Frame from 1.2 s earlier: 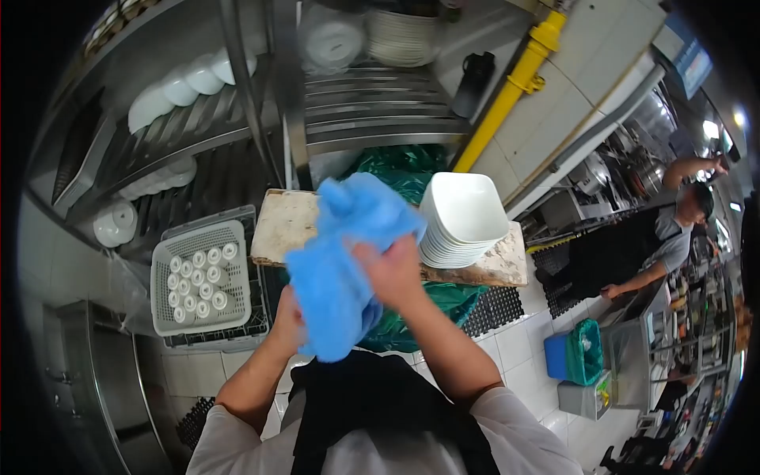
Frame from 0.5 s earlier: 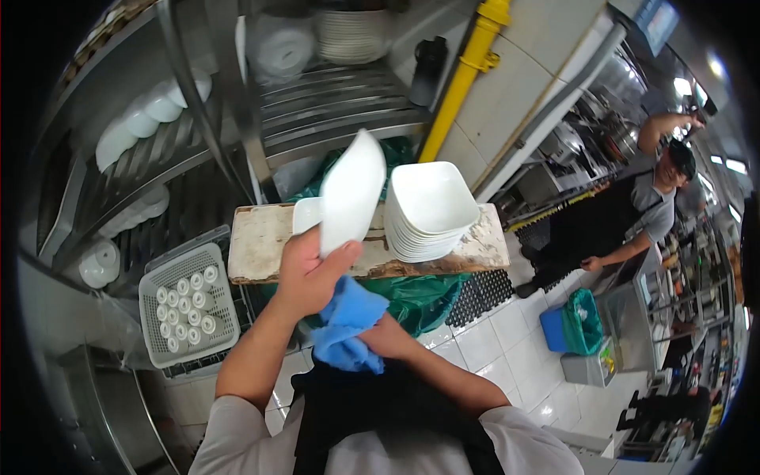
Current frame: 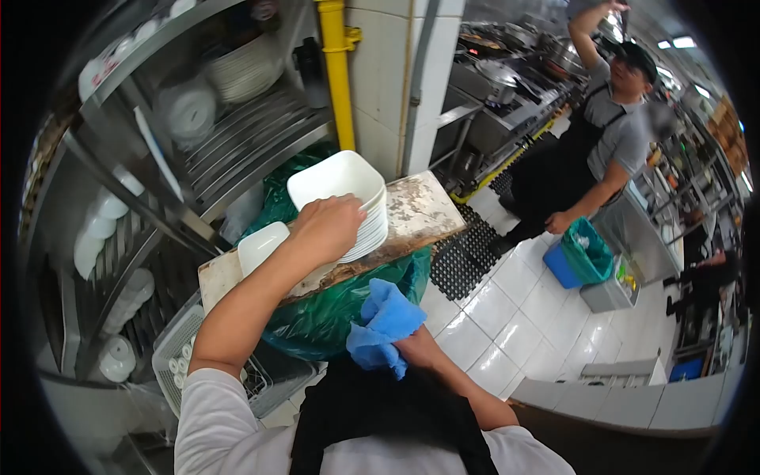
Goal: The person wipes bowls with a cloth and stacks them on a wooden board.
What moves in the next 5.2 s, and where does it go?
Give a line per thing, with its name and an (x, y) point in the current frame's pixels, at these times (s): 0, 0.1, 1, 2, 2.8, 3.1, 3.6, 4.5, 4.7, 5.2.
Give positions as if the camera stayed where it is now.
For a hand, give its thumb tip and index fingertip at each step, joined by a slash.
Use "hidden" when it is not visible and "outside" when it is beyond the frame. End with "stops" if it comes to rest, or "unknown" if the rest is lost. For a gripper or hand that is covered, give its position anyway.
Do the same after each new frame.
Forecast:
blue cloth: (385, 327) (392, 328) (323, 320) (279, 266) (335, 315) (268, 295) (297, 349) (393, 326) (383, 327) (325, 310)
white square bowl: (264, 247) (264, 247) (279, 252) (301, 235) (265, 250) (256, 260) (233, 286) (336, 182) stops
left hand: (361, 212)/(355, 211) (366, 212)/(359, 211) (260, 276)/(231, 245) (269, 281)/(238, 259) (270, 275)/(271, 267) (276, 317)/(274, 301) (236, 330)/(239, 314) (361, 215)/(352, 214) (370, 220)/(359, 198) (287, 350)/(281, 304)
right hand: (377, 328)/(374, 307) (384, 328)/(383, 308) (320, 323)/(308, 298) (260, 256)/(257, 252) (340, 349)/(333, 326) (269, 327)/(260, 306) (275, 345)/(261, 332) (377, 351)/(366, 318) (371, 352)/(353, 328) (315, 347)/(302, 325)

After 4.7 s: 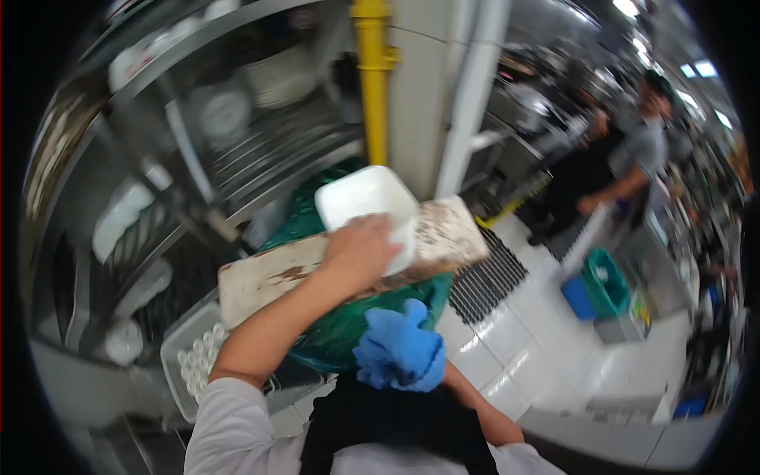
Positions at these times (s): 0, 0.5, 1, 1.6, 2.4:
blue cloth: (399, 348) (345, 326) (252, 349) (236, 268) (284, 129)
left hand: (397, 243)/(388, 220) (304, 362)/(301, 316) (230, 363)/(241, 342) (196, 255)/(203, 231) (321, 241)/(334, 231)
right hand: (385, 371)/(370, 346) (331, 360)/(320, 338) (256, 347)/(252, 339) (320, 349)/(315, 342) (470, 336)/(464, 331)

